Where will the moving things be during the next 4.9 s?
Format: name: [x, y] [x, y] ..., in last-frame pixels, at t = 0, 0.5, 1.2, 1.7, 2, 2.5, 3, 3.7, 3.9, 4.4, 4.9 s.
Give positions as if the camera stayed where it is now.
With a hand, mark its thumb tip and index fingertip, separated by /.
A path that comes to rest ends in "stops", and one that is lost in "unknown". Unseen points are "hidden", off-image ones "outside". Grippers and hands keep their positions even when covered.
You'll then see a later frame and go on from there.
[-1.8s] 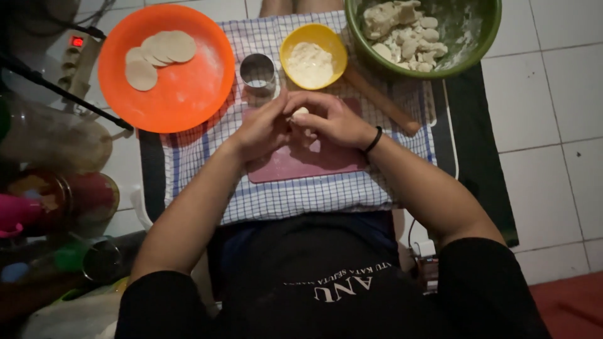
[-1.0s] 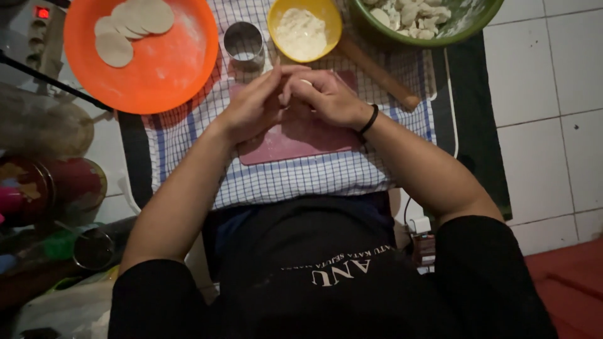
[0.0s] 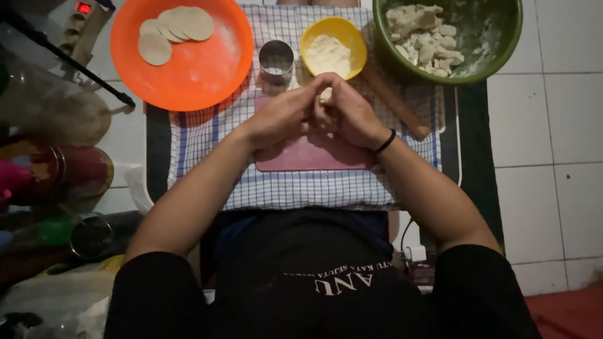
small ball of dough: [325, 95] [321, 88] [296, 79] [296, 81] [298, 79] [299, 80] stops
left hand: [318, 83]/[332, 98] [314, 83]/[325, 92] [282, 61]/[302, 80] [283, 64]/[306, 82] [285, 62]/[312, 79] [288, 59]/[308, 77] [289, 63]/[306, 81] [291, 64]/[304, 81] [291, 66]/[304, 83] [291, 67]/[304, 81] [294, 67]/[307, 79]
right hand: [336, 80]/[308, 89] [334, 80]/[309, 65] [341, 69]/[319, 78] [305, 116]/[307, 117] [305, 123]/[306, 127] [301, 117]/[313, 131] [298, 124]/[300, 128] [301, 115]/[311, 127] [299, 121]/[298, 122] [307, 105]/[306, 122] [300, 115]/[303, 123]

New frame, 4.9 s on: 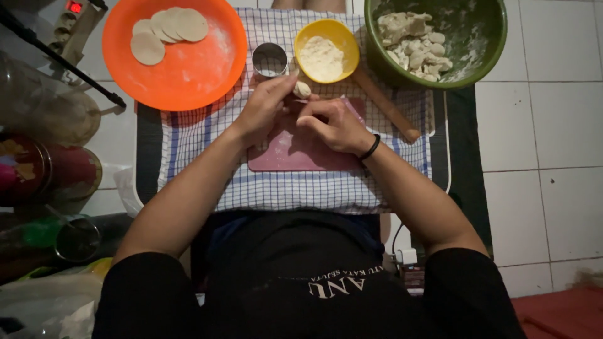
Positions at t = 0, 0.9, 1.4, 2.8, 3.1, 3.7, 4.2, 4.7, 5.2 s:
small ball of dough: [301, 89] [310, 94] [312, 103] [307, 114] [321, 81] hidden hidden [302, 114] [298, 114]
left hand: [294, 74]/[307, 86] [303, 85]/[311, 87] [319, 118]/[316, 96] [297, 77]/[311, 81] [291, 80]/[306, 77] [283, 80]/[303, 82] [285, 76]/[306, 79] [286, 73]/[307, 81] [288, 71]/[309, 81]
right hand: [299, 120]/[302, 128] [294, 137]/[298, 128] [308, 95]/[309, 121] [302, 113]/[293, 123] [327, 88]/[310, 68] [303, 137]/[300, 130] [287, 131]/[284, 128] [292, 125]/[295, 111] [297, 125]/[289, 104]

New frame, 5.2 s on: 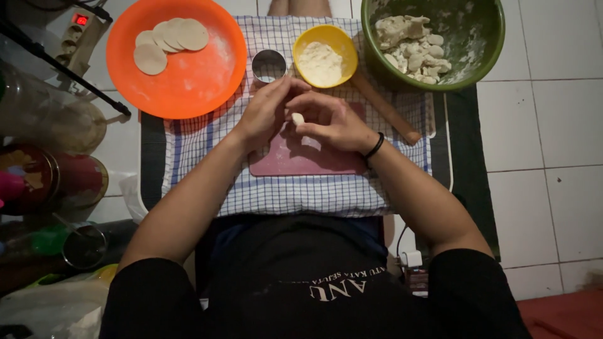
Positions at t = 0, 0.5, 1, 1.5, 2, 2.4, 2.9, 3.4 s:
small ball of dough: [298, 119] [300, 114] [304, 117] [308, 112] [304, 113] [307, 118] [302, 117] [297, 115]
right hand: [298, 130]/[289, 109] [300, 120]/[289, 108] [296, 126]/[286, 114] [303, 117]/[293, 117] [300, 122]/[288, 106] [298, 124]/[294, 129] [302, 109]/[285, 110] [299, 120]/[284, 104]

